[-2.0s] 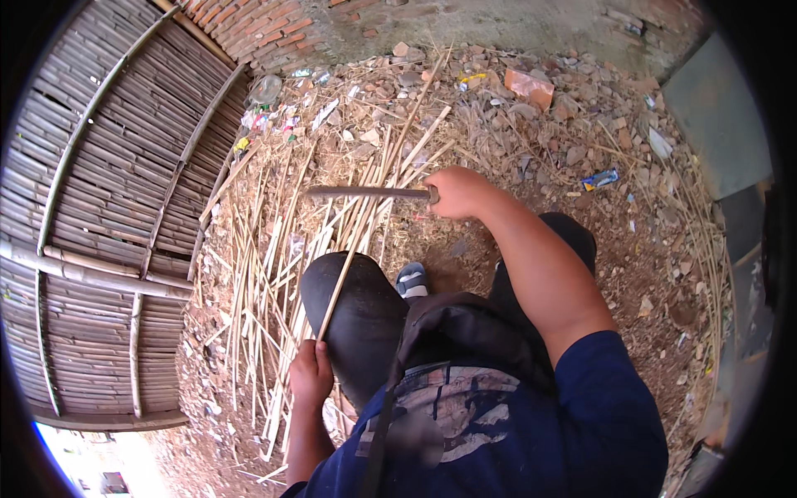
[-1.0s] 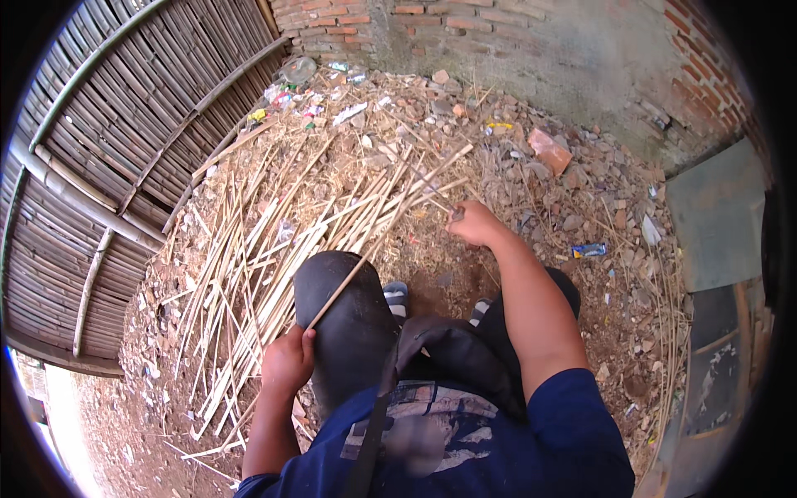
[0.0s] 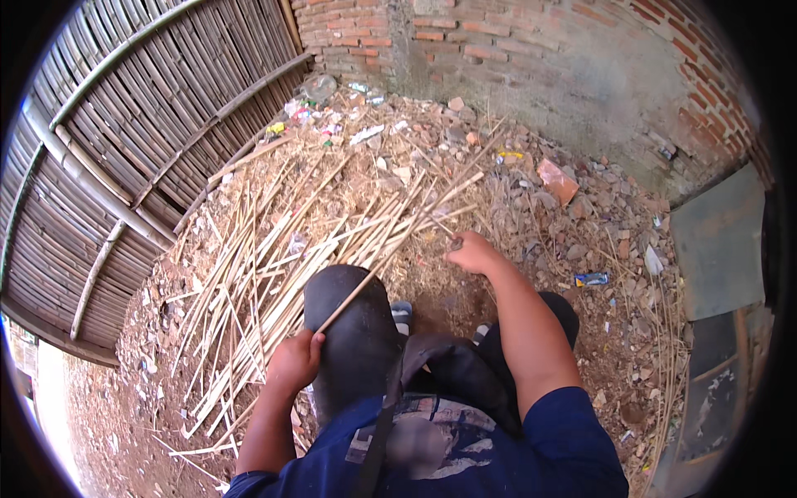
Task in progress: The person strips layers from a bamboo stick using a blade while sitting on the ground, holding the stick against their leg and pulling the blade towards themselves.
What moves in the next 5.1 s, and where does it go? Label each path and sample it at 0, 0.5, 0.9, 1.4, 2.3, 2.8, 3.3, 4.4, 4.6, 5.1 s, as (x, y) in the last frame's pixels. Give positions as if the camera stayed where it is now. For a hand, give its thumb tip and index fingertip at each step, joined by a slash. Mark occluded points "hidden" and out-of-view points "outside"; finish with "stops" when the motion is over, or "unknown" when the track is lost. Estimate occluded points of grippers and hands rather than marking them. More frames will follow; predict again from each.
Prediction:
long metal blade with handle: (421, 208) (417, 232) (372, 276) (383, 252) (426, 201) (447, 198) (451, 187) (470, 187) (367, 262) (399, 228)
long thin bamboo strip: (407, 233) (410, 238) (402, 255) (400, 244) (383, 246) (386, 234) (393, 242) (392, 245) (393, 243) (395, 238)
left hand: (321, 337)/(311, 346) (320, 339)/(309, 349) (320, 337)/(308, 347) (320, 339)/(308, 349) (299, 356)/(289, 366) (287, 363)/(280, 369) (281, 367)/(272, 374) (278, 361)/(270, 367) (285, 356)/(277, 362) (291, 352)/(281, 360)
right hand: (445, 261)/(453, 242) (439, 271)/(444, 263) (428, 281)/(430, 266) (432, 272)/(436, 264) (450, 251)/(453, 247) (458, 248)/(462, 241) (461, 247)/(469, 239) (468, 238)/(476, 232) (425, 280)/(427, 269) (442, 269)/(444, 260)

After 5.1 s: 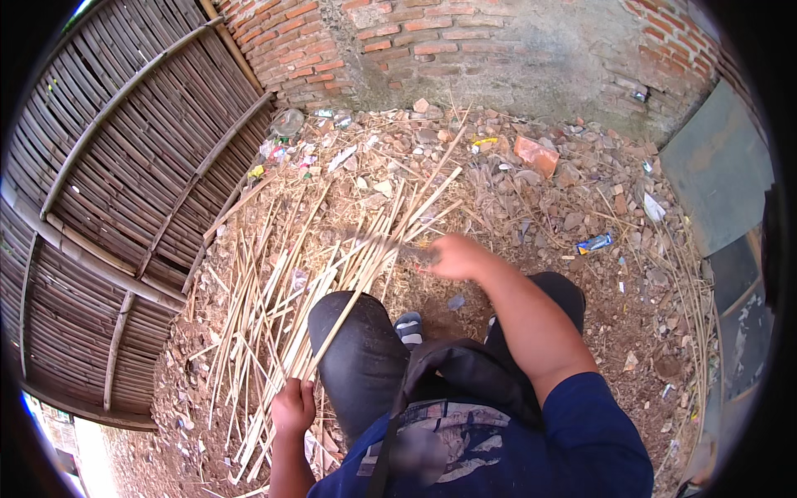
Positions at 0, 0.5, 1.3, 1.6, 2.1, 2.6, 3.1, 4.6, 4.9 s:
long metal blade with handle: (384, 244) (390, 231) (419, 226) (382, 262) (390, 233) (415, 213) (444, 196) (389, 205) (400, 187)
long thin bamboo strip: (384, 254) (376, 257) (388, 270) (389, 269) (390, 266) (388, 263) (369, 267) (402, 251) (408, 249)
left hand: (308, 383)/(301, 392) (310, 394)/(307, 408) (308, 407)/(307, 419) (311, 404)/(309, 419) (311, 398)/(311, 414) (302, 396)/(299, 407) (286, 411)/(282, 424) (328, 386)/(322, 391) (328, 386)/(320, 393)
right hand: (434, 274)/(435, 264) (435, 266)/(436, 255) (447, 265)/(448, 250) (433, 280)/(433, 265) (433, 269)/(437, 260) (445, 252)/(452, 244) (458, 237)/(465, 233) (419, 254)/(420, 236) (418, 247)/(415, 244)

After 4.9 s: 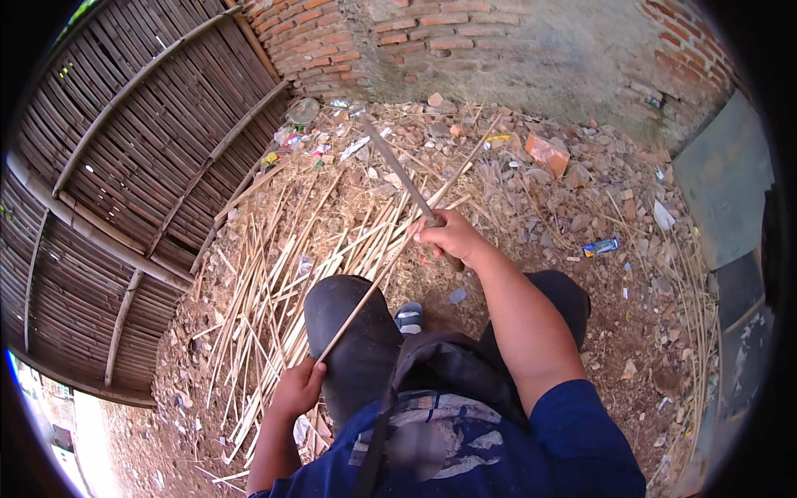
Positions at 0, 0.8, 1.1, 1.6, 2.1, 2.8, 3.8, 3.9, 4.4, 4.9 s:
long metal blade with handle: (403, 177) (455, 142) (398, 208) (399, 236) (366, 285) (367, 273) (409, 219) (422, 216) (426, 199) (414, 200)
long thin bamboo strip: (408, 238) (416, 229) (419, 229) (405, 246) (407, 252) (396, 250) (394, 261) (400, 251) (397, 253) (401, 239)
left hand: (322, 368)/(314, 375) (300, 386)/(294, 397) (312, 372)/(306, 386) (321, 368)/(313, 380) (328, 371)/(318, 380) (327, 365)/(319, 376) stops
right hand: (419, 236)/(416, 234) (453, 190)/(456, 189) (432, 250)/(445, 242) (442, 263)/(445, 250) (426, 283)/(424, 271) (422, 285)/(421, 277) (446, 257)/(448, 243) (449, 250)/(451, 236) (453, 241)/(455, 231) (441, 243)/(450, 235)

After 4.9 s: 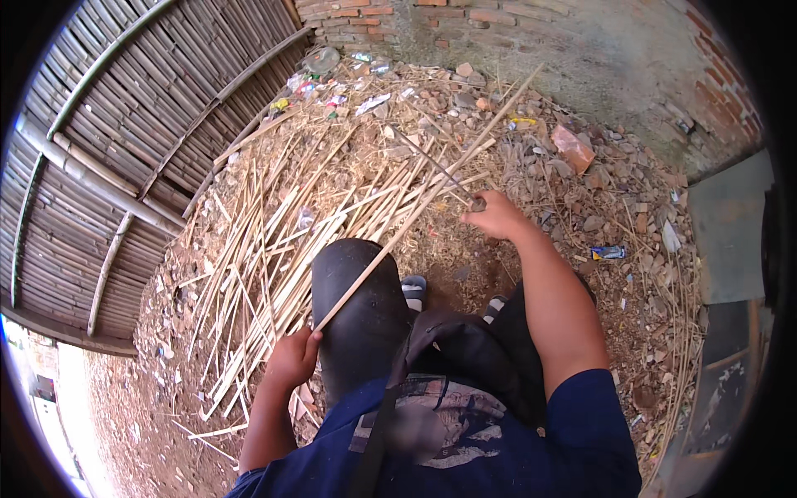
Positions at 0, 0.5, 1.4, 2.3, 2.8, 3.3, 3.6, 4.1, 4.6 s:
long metal blade with handle: (440, 168) (402, 182) (398, 193) (435, 176) (427, 191) (406, 202) (465, 169) (413, 209) (425, 188)
long thin bamboo strip: (421, 208) (426, 208) (419, 217) (394, 213) (399, 219) (402, 216) (417, 226) (412, 226) (413, 220)
right hand: (462, 219)/(472, 212) (432, 236)/(441, 232) (444, 233)/(456, 221) (472, 218)/(474, 206) (463, 229)/(460, 216) (461, 235)/(461, 224) (490, 213)/(490, 209) (463, 244)/(463, 227) (468, 232)/(467, 217)

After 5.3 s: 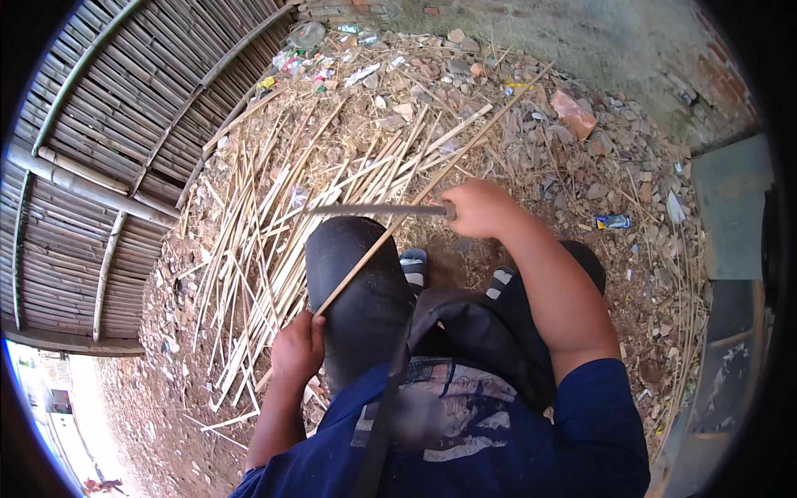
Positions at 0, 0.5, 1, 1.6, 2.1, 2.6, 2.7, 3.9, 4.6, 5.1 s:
long metal blade with handle: (380, 209) (375, 214) (409, 175) (419, 175) (403, 190) (382, 202) (401, 202) (376, 202) (461, 134) (483, 133)
long thin bamboo strip: (417, 202) (414, 201) (410, 193) (407, 201) (403, 207) (396, 213) (394, 222) (402, 208) (405, 193) (421, 210)
left hand: (321, 319)/(311, 328) (321, 315)/(311, 324) (322, 312)/(312, 321) (319, 311)/(310, 321) (318, 310)/(310, 320) (315, 307)/(305, 320) (314, 303)/(304, 316) (306, 313)/(295, 325) (289, 329)/(281, 338) (286, 332)/(276, 342)
right hand: (456, 222)/(454, 204) (447, 224)/(448, 209) (456, 207)/(459, 197) (456, 209)/(458, 195) (451, 221)/(452, 205) (451, 219)/(449, 206) (456, 214)/(453, 201) (451, 213)/(451, 199) (488, 185)/(491, 173) (503, 175)/(507, 171)

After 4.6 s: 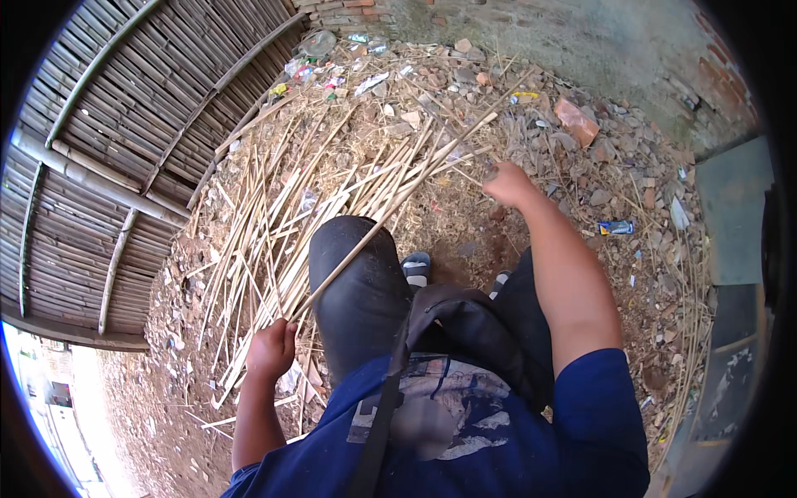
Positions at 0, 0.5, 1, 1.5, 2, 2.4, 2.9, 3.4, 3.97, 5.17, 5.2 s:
long metal blade with handle: (458, 141) (480, 139) (451, 150) (436, 171) (439, 173) (397, 214) (403, 212) (444, 175) (444, 153) (434, 167) (435, 164)
long thin bamboo strip: (405, 197) (421, 213) (410, 191) (411, 200) (413, 201) (412, 191) (420, 208) (418, 205) (408, 203) (398, 216) (397, 215)
left hand: (293, 325)/(285, 334) (290, 328)/(280, 338) (303, 330)/(295, 341) (306, 332)/(300, 348) (309, 325)/(305, 343) (310, 321)/(312, 324) (315, 308)/(305, 321) (309, 313)/(299, 327) (290, 325)/(283, 340) (284, 328)/(277, 343) (282, 329)/(274, 344)
right hand: (485, 189)/(489, 178) (499, 179)/(503, 176) (469, 205)/(474, 191) (466, 204)/(468, 187) (470, 210)/(473, 195) (463, 221)/(462, 201) (465, 222)/(467, 207) (477, 214)/(478, 200) (477, 207)/(482, 193) stops

